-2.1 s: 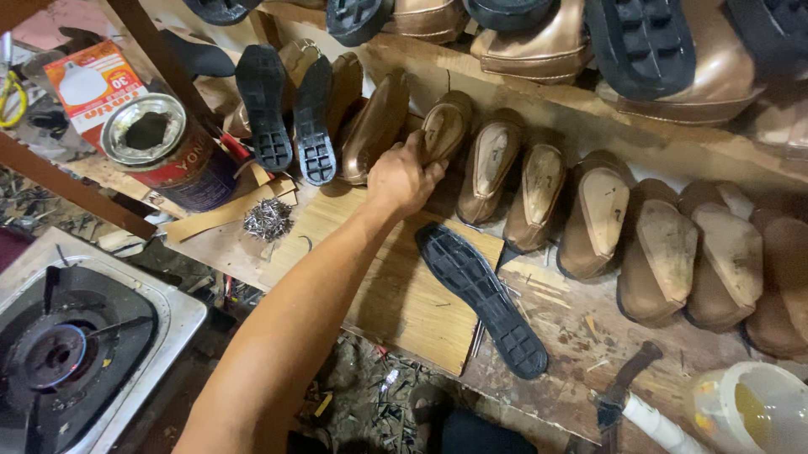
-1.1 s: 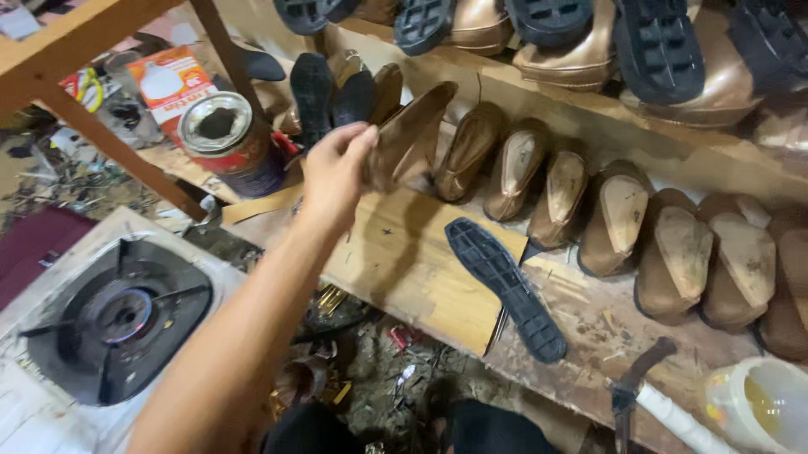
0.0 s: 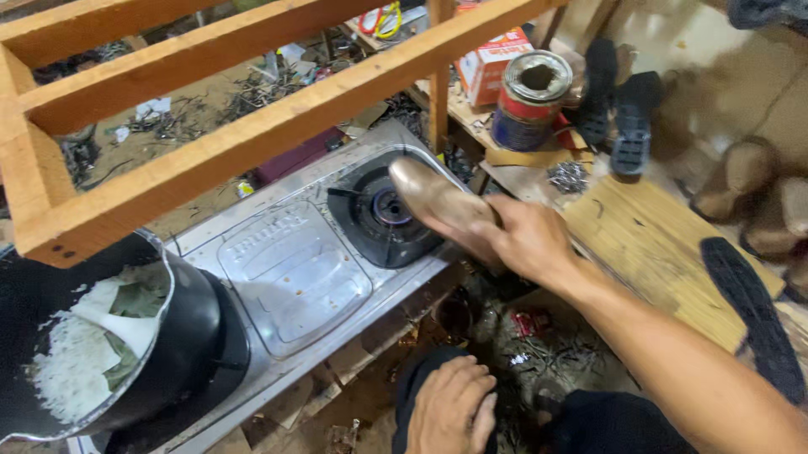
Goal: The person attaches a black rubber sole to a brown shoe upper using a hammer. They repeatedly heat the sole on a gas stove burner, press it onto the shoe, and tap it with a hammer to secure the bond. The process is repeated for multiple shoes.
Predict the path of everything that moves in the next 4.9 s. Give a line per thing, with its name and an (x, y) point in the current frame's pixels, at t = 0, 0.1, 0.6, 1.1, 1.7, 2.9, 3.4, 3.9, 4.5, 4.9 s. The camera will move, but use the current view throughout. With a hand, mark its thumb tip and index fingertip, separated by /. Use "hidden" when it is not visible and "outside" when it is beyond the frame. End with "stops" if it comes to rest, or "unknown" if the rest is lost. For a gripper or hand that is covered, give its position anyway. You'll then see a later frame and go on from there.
brown shoe upper on a last: (448, 211) (405, 179) (366, 167) (453, 226) outside hidden hidden hidden hidden hidden
black rubber sole: (634, 124) (634, 124) (634, 124) (634, 124) (634, 124) (424, 294) (400, 207) (364, 197) (392, 209) (414, 192)
left hand: (490, 402)/(488, 383) (488, 396)/(485, 379) (474, 385)/(470, 370) (487, 395)/(479, 369) outside/(569, 382) (445, 303)/(460, 290) (400, 252)/(377, 208) (358, 218)/(341, 205) (392, 237)/(385, 203) (602, 433)/(584, 423)
right hand: (472, 225)/(480, 204) (429, 192)/(442, 179) (384, 172)/(393, 160) (482, 227)/(488, 213) (609, 202)/(624, 179) (489, 328)/(503, 311) (443, 220)/(464, 218) (463, 200)/(468, 181) (423, 231)/(433, 209) (443, 214)/(461, 215)

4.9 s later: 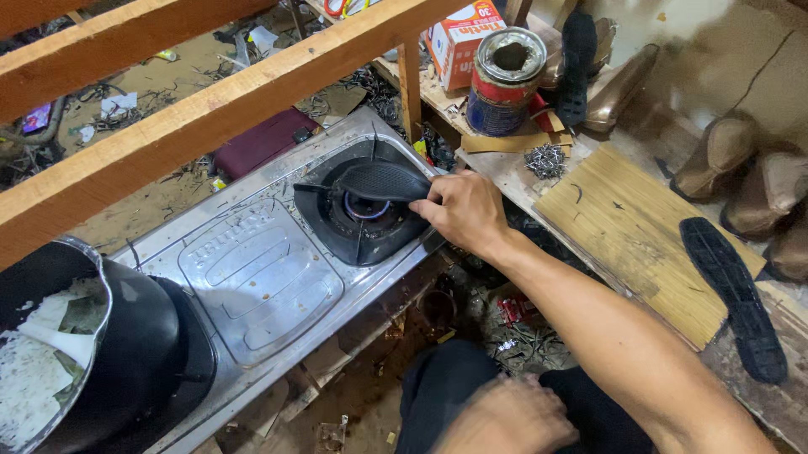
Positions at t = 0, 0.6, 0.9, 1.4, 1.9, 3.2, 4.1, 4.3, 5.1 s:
black rubber sole: (389, 183) (759, 410) outside outside outside outside outside outside outside
left hand: (583, 425)/(565, 415) outside/(537, 420) outside outside outside outside outside outside outside
right hand: (413, 206)/(433, 206) outside/(742, 394) outside outside outside outside outside outside outside

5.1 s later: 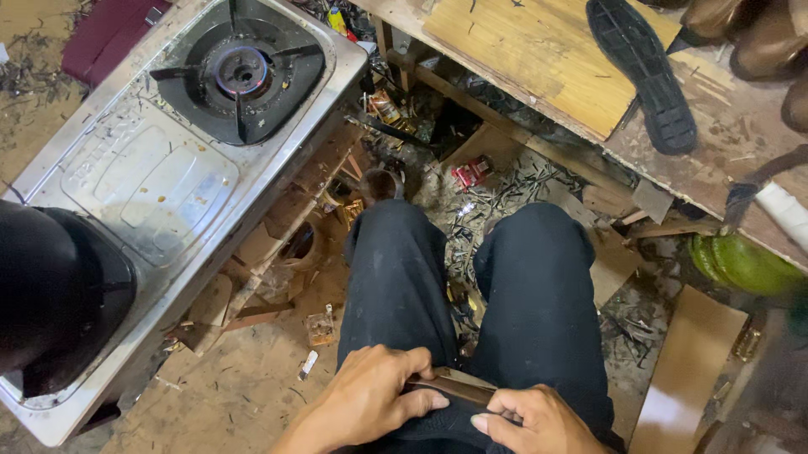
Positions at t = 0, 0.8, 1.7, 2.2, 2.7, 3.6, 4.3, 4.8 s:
brown shoe upper on a last: (457, 391) (484, 314) (495, 307) (498, 294) (504, 300) (497, 343) (508, 349) (495, 376)
black rubber sole: (448, 421) (484, 344) (496, 331) (500, 309) (505, 317) (501, 362) (515, 376) (501, 400)
left hand: (444, 401)/(423, 386) (455, 357)/(451, 331) (492, 298)/(483, 277) (496, 265)/(485, 250) (499, 275)/(490, 255) (513, 335)/(498, 293) (511, 343)/(507, 308) (508, 390)/(489, 359)
right hand: (481, 424)/(496, 426) (502, 315)/(506, 294) (511, 325)/(522, 308) (515, 302)/(525, 293) (519, 306)/(529, 292) (516, 333)/(525, 317) (524, 358)/(534, 337) (496, 392)/(513, 373)

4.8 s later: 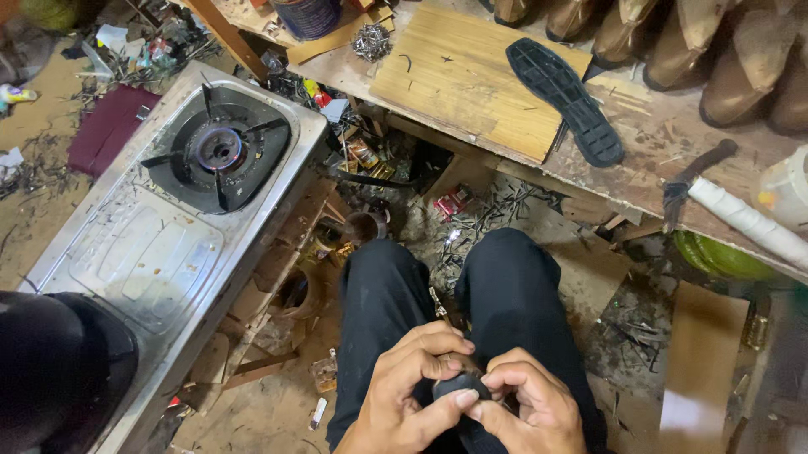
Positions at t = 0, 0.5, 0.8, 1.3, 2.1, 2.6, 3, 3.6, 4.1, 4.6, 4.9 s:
brown shoe upper on a last: (463, 391) (456, 399) (451, 406) (447, 412) (433, 405) (430, 406) (423, 429) (454, 427) (447, 443) (445, 441) (429, 350)
black rubber sole: (471, 414) (468, 422) (457, 423) (451, 425) (429, 424) (419, 436) outside (466, 451) outside outside (443, 368)
left hand: (466, 401)/(446, 374) (457, 417)/(458, 365) (463, 414)/(450, 387) (458, 420)/(439, 393) (436, 419)/(420, 399) (410, 427)/(402, 406) outside/(387, 447) outside/(465, 396) outside/(467, 415) outside/(470, 411) (424, 377)/(399, 316)
right hand: (475, 408)/(488, 387) (467, 423)/(481, 393) (462, 423)/(477, 407) (463, 431)/(476, 412) (444, 436)/(462, 411) (446, 443)/(451, 441) (480, 453)/(484, 425) (503, 452)/(508, 411) outside/(516, 431) outside/(488, 432) (515, 379)/(528, 319)

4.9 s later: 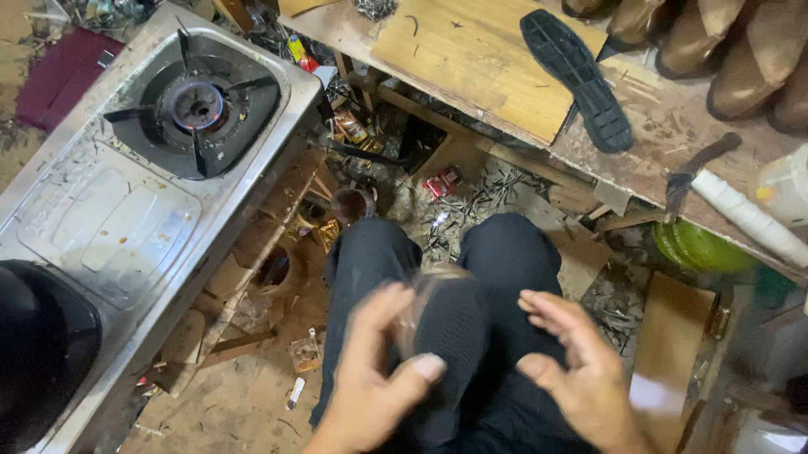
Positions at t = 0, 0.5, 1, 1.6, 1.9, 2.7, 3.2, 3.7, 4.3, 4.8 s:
brown shoe upper on a last: (432, 334) (445, 310) (458, 306) (469, 301) (476, 308) (483, 310) (492, 341) (496, 376) (444, 345) (452, 335)
black rubber sole: (447, 353) (438, 338) (465, 332) (486, 325) (494, 335) (498, 330) (505, 370) (510, 426) (445, 373) (408, 343)
left hand: (427, 362)/(401, 298) (389, 359)/(391, 325) (459, 347)/(455, 306) (460, 345)/(470, 295) (471, 356)/(487, 297) (500, 348)/(500, 302) (484, 393)/(494, 337) (486, 442)/(503, 390) (404, 300)/(380, 240) (364, 289)/(396, 242)
right hand: (518, 364)/(532, 304) (485, 341)/(491, 307) (481, 335)/(488, 322) (516, 333)/(516, 302) (523, 340)/(529, 318) (517, 338)/(530, 323) (541, 388)/(529, 319) (552, 401)/(514, 320) (484, 393)/(488, 336) (485, 358)/(482, 328)

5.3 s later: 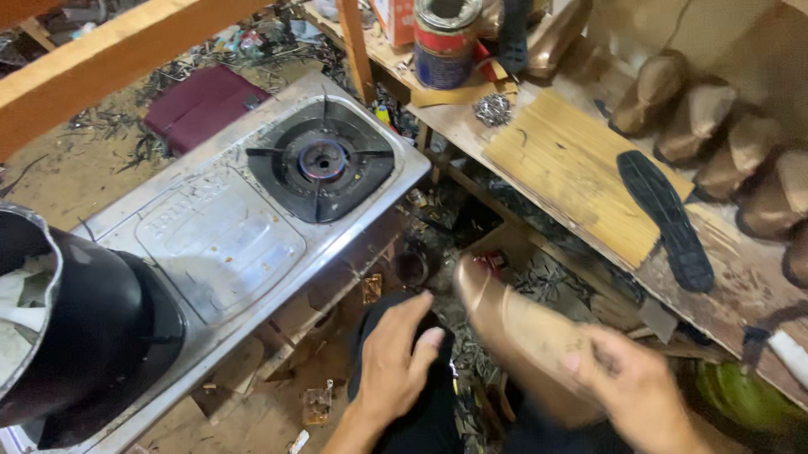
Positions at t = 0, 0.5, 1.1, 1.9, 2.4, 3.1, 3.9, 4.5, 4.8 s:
brown shoe upper on a last: (533, 343) (344, 111) (324, 127) (476, 436) outside outside (503, 449) outside outside
black rubber sole: hidden hidden (325, 152) (472, 439) outside outside (527, 450) (560, 449) outside
hammer with white wrapped handle: (785, 353) (785, 353) (785, 353) (785, 353) (786, 379) outside outside outside outside
left hand: (438, 333)/(426, 297) (430, 311)/(426, 299) (412, 307)/(409, 296) (467, 422)/(467, 393) (504, 390)/(511, 376) (512, 384)/(514, 376) (527, 394)/(511, 381) outside/(549, 396) outside/(569, 445)
right hand: (569, 358)/(580, 335) (372, 118)/(372, 100) (331, 115)/(337, 99) (733, 383)/(741, 358) (782, 377)/(806, 341) outside (559, 433)/(554, 436) outside/(593, 450) outside

